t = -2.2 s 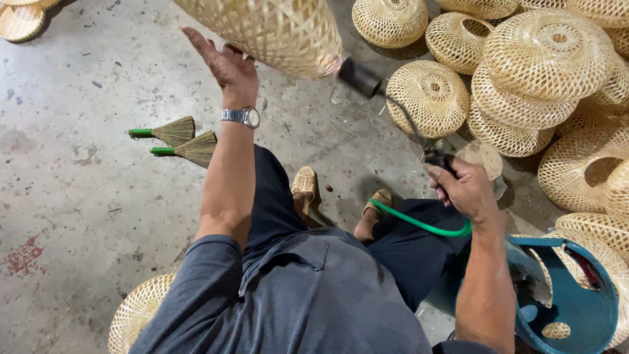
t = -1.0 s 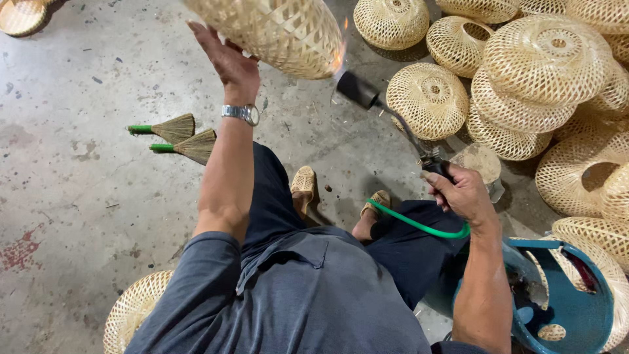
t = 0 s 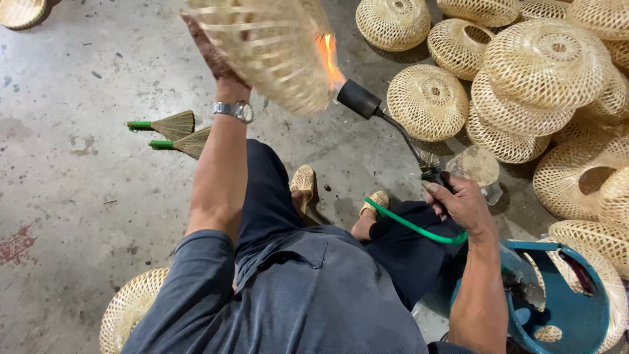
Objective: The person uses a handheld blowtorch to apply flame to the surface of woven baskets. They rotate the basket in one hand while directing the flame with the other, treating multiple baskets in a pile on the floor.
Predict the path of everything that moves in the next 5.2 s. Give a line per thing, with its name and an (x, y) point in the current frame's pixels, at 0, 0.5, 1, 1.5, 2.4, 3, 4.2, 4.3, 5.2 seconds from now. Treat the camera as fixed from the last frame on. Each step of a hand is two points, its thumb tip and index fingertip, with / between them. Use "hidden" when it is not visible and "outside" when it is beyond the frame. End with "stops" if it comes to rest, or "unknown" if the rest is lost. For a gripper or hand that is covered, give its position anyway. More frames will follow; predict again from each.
gas blowtorch with green hose: (403, 136) (406, 135) (402, 136) (419, 118) (403, 122) (400, 109) (398, 140) (398, 138) (405, 128)
round woven bamboo basket: (263, 41) (267, 34) (270, 31) (276, 21) (253, 22) (263, 36) (281, 45) (278, 40) (277, 39)
left hand: (189, 30)/(208, 5) (203, 40)/(216, 15) (204, 41)/(206, 17) (217, 39)/(227, 34) (254, 42)/(209, 32) (292, 67)/(238, 39) (240, 43)/(229, 34) (239, 44)/(227, 32) (219, 47)/(223, 33)
right hand: (427, 183)/(428, 196) (429, 178)/(429, 188) (428, 181)/(429, 192) (434, 175)/(430, 182) (426, 168)/(426, 177) (418, 161)/(416, 164) (422, 182)/(422, 192) stops

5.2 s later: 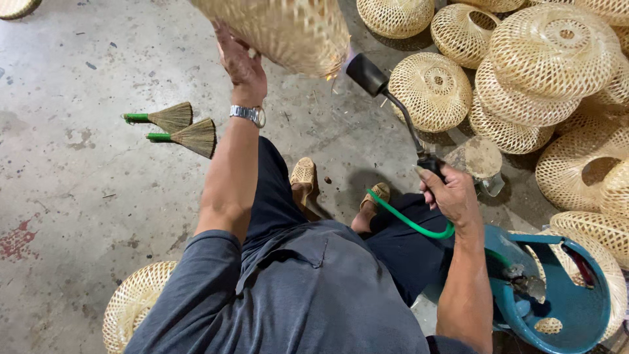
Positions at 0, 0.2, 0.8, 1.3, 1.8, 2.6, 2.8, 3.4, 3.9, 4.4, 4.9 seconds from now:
gas blowtorch with green hose: (407, 120) (404, 128) (404, 125) (402, 115) (425, 99) (500, 75) (497, 78) (473, 129) (468, 114) (459, 77) (455, 134)
round woven bamboo basket: (277, 28) (280, 28) (281, 28) (271, 27) (292, 41) hidden hidden hidden hidden hidden hidden
left hand: (217, 35)/(221, 20) (214, 32)/(236, 15) (212, 31)/(220, 12) (233, 31)/(207, 13) (262, 42)/(233, 10) unknown
right hand: (421, 172)/(421, 183) (424, 174)/(421, 184) (422, 174)/(422, 186) (426, 167)/(427, 177) (450, 156)/(447, 161) (516, 125)/(514, 143) (518, 129)/(515, 149) (500, 171)/(497, 184) (494, 157)/(493, 173) (487, 113)/(482, 123) (488, 171)/(481, 177)

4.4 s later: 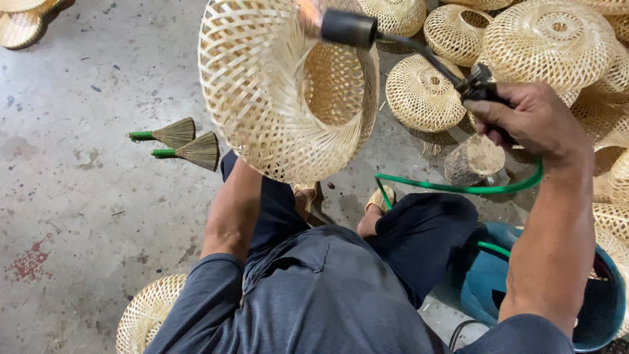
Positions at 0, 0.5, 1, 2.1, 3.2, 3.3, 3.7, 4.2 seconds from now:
gas blowtorch with green hose: (444, 71) (446, 127) (417, 81) (462, 48) (488, 59) (488, 46) (438, 86) (382, 38)
round woven bamboo basket: hidden hidden hidden hidden (299, 83) (307, 80) (285, 45) (230, 68)
right hand: (474, 104)/(471, 114) (482, 161)/(475, 167) (452, 124)/(450, 129) (490, 90)/(485, 98) (519, 99)/(516, 111) (519, 89)/(516, 101) (478, 127)/(479, 140) (415, 75)/(420, 89)

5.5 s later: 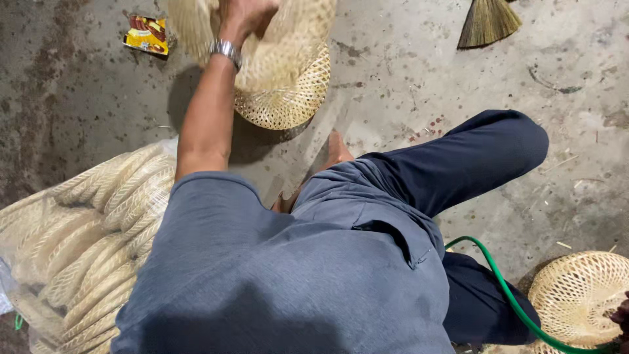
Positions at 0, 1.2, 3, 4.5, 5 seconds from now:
gas blowtorch with green hose: hidden outside outside (628, 234) (622, 230)
round woven bamboo basket: (258, 29) (260, 78) hidden hidden hidden
left hand: (275, 21)/outside (316, 86)/(305, 59) outside (582, 244)/(593, 241) (574, 236)/(583, 237)

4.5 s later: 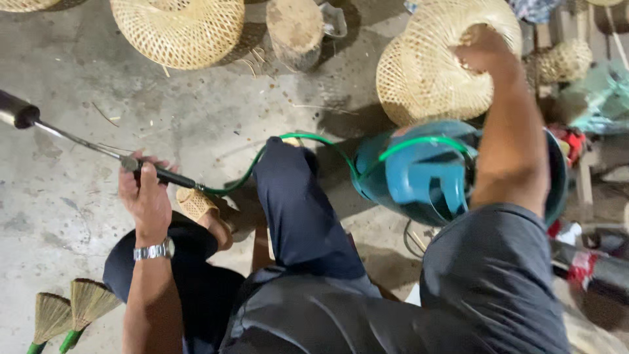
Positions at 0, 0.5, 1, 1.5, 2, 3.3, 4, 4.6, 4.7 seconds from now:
gas blowtorch with green hose: (103, 152) (107, 147) (115, 132) (119, 140) (116, 140) (135, 153) (138, 157) (130, 134) (133, 134)
round woven bamboo basket: (462, 54) (469, 52) (450, 63) (229, 81) (218, 189) stops
round woven bamboo basket: (408, 87) (408, 87) (408, 87) (408, 87) (408, 87) (437, 81) (396, 85) (197, 81) (194, 108)
left hand: (148, 167)/(139, 152) (151, 168)/(146, 153) (159, 155)/(156, 141) (161, 163)/(159, 148) (152, 157)/(149, 142) (155, 166)/(156, 158) (171, 176)/(172, 166) (166, 148)/(168, 139) (171, 153)/(173, 142)
right hand: (455, 51)/(474, 36) (439, 88)/(475, 67) (407, 83)/(448, 57) (265, 148)/(254, 117) (323, 91)/(333, 72) (411, 101)/(427, 100) (382, 88)/(397, 82) (248, 133)/(240, 89) (249, 153)/(246, 136)

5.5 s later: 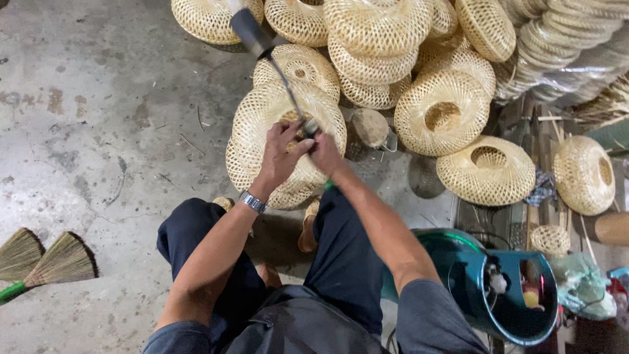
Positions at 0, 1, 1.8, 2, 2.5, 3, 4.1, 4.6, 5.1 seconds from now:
gas blowtorch with green hose: (297, 106) (390, 138) (397, 123) (399, 116) (377, 98) (330, 102) (392, 160) (393, 182) (401, 168)
left hand: (312, 145)/(301, 124) (254, 162)/(249, 153) (257, 165)/(249, 154) (259, 165)/(251, 153) (260, 166)/(252, 153) (258, 167)/(251, 155) (208, 194)/(187, 180) (208, 195)/(190, 183) (210, 196)/(194, 185)
right hand: (303, 137)/(310, 136) (404, 162)/(415, 169) (410, 148)/(416, 154) (407, 140)/(415, 146) (394, 121)/(403, 129) (348, 121)/(362, 125) (404, 188)/(421, 190) (404, 202)/(417, 200) (421, 185)/(431, 192)

